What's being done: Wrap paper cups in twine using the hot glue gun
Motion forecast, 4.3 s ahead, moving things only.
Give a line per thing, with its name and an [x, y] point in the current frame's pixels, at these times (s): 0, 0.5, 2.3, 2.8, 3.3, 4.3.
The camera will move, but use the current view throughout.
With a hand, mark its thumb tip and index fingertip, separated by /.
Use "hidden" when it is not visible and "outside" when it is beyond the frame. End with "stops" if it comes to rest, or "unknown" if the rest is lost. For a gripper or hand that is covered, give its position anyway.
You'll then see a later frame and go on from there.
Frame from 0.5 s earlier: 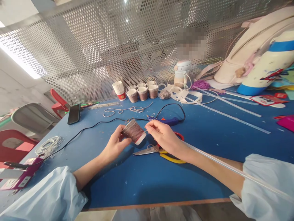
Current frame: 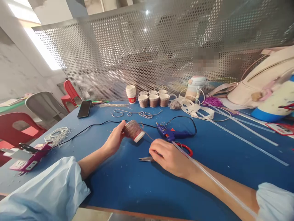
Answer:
twine-wrapped paper cup: [134, 131] [130, 129] [133, 132] [134, 132] [134, 132] [144, 138]
blue hot glue gun: [171, 133] [171, 133] [171, 133] [171, 133] [171, 133] [197, 109]
left hand: [125, 120]/[129, 131] [124, 119]/[128, 128] [127, 125]/[131, 129] [128, 125]/[130, 131] [129, 126]/[131, 130] [148, 118]/[146, 121]
right hand: [151, 150]/[151, 154] [166, 141]/[164, 142] unknown

